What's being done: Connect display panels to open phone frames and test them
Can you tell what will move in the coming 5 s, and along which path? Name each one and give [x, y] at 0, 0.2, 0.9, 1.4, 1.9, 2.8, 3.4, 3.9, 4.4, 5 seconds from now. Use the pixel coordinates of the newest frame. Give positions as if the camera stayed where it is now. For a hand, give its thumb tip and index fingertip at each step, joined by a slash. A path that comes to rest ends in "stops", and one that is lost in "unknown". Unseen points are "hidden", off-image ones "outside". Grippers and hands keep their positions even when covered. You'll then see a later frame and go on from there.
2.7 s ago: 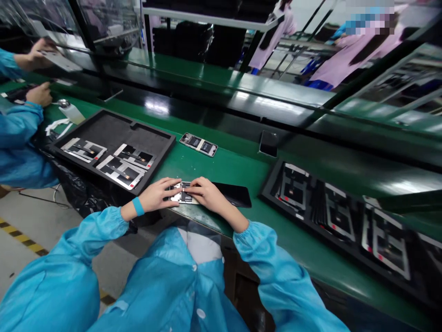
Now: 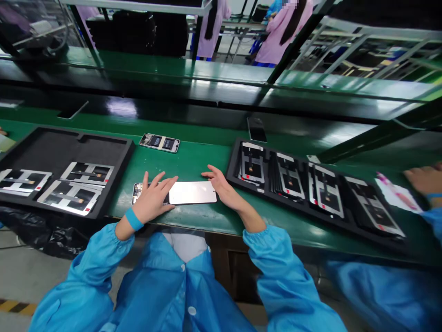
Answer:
black display panel: [193, 193] [193, 191] [193, 191] [191, 190] [173, 190] [121, 179] [89, 172] stops
black display panel: hidden hidden hidden hidden hidden [329, 183] [259, 192] [183, 201] [186, 219] [186, 184]
left hand: [171, 203]/[178, 177] [160, 204]/[166, 175] [152, 206]/[158, 182] [153, 192]/[148, 191] [141, 184]/[145, 174] unknown
right hand: [212, 178]/[206, 166] [211, 179]/[206, 167] [210, 179]/[203, 169] [196, 201]/[194, 180] [180, 198]/[167, 187] [321, 185]/[323, 189] unknown

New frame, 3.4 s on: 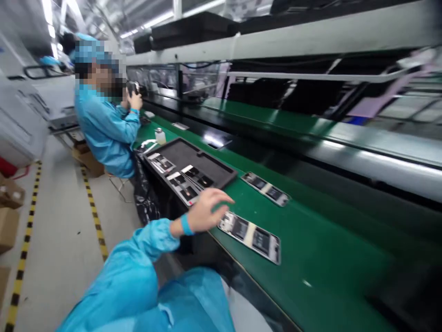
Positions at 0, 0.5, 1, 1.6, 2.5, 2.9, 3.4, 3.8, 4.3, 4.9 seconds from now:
black display panel: outside [288, 268] [287, 292] [293, 251] [302, 262] [302, 262] [289, 254] stops
open phone frame with tape: [249, 236] [249, 236] [249, 236] [249, 236] [241, 229] [240, 229] [248, 234] [247, 234] [250, 235] [247, 232]
left hand: [227, 203]/[232, 200] [286, 252]/[298, 257] [294, 258]/[289, 251] [247, 221]/[246, 213] [227, 225]/[235, 222] [229, 229]/[234, 225] [234, 238]/[240, 217] [234, 238]/[254, 220] [238, 241]/[258, 221] [227, 236]/[234, 222]

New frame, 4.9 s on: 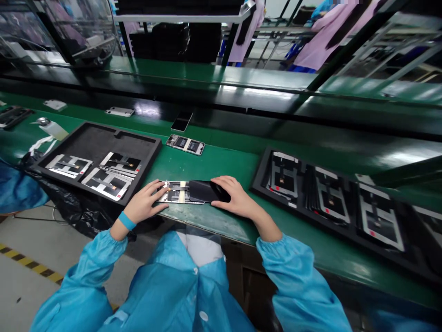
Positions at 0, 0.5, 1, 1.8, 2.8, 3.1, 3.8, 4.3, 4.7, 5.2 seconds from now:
left hand: [166, 205]/[168, 190] [168, 201]/[169, 186] [169, 202]/[171, 180] [166, 202]/[170, 190] [179, 204]/[185, 178] [177, 202]/[185, 179] [173, 201]/[182, 180] stops
right hand: [211, 202]/[210, 182] [211, 206]/[210, 182] [212, 206]/[211, 181] [212, 206]/[210, 181] [211, 206]/[210, 179] [212, 207]/[211, 178] [220, 207]/[219, 173] [220, 202]/[225, 169] [218, 203]/[222, 170] [216, 207]/[215, 175]

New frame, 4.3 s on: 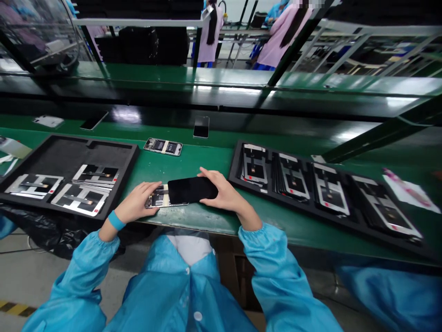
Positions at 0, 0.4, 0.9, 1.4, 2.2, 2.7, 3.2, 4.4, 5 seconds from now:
open phone frame with tape: [163, 147] [163, 147] [163, 147] [163, 147] [163, 147] [163, 147] [163, 147] [165, 148] [170, 170]
left hand: [156, 205]/[162, 183] [155, 205]/[161, 183] [156, 205]/[161, 185] [156, 206]/[160, 186] [157, 206]/[160, 185] [149, 209]/[152, 194] [151, 207]/[155, 195] [154, 157]/[154, 141] [156, 179]/[154, 164]
right hand: [200, 199]/[200, 167] [199, 200]/[197, 168] [198, 204]/[194, 173] [200, 203]/[196, 173] [202, 205]/[195, 174] [202, 204]/[195, 175] [198, 203]/[192, 178] [154, 196]/[157, 192] [152, 195]/[154, 193]

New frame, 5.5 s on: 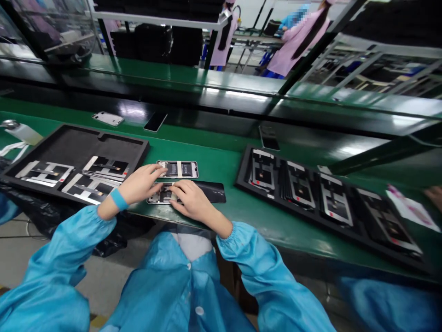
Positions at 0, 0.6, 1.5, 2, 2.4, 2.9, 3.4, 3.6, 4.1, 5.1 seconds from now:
black display panel: [205, 192] [205, 192] [205, 192] [205, 192] [204, 190] [198, 171] [203, 165] [209, 166] stops
left hand: [162, 182]/[167, 170] [165, 203]/[169, 183] [166, 201]/[174, 181] [162, 190]/[162, 189] [160, 190]/[159, 194] [161, 167]/[161, 169] [169, 164]/[168, 162] [168, 163]/[166, 162] [159, 172]/[166, 164] [158, 172]/[167, 167]
right hand: [169, 201]/[165, 189] [233, 182]/[229, 171] [233, 180]/[227, 174] [231, 181]/[226, 175] [210, 200]/[211, 179] [202, 181]/[198, 159] [195, 166]/[192, 156] [172, 165]/[169, 163] [170, 168]/[167, 168] [171, 168]/[167, 168]

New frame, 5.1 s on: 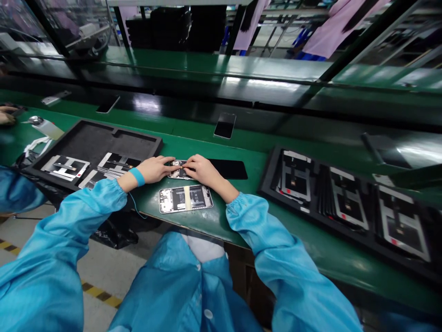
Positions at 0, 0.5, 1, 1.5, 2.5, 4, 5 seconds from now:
left hand: [170, 172]/[180, 167] [176, 178]/[182, 162] [183, 179]/[189, 154] [173, 177]/[179, 166] [172, 176]/[177, 167] [185, 179]/[189, 163] [186, 178]/[190, 163]
right hand: [184, 168]/[180, 167] [191, 164]/[189, 157] [225, 180]/[224, 158] [225, 179]/[224, 159] [225, 179]/[223, 159] [227, 181]/[229, 149] [252, 155]/[245, 158]

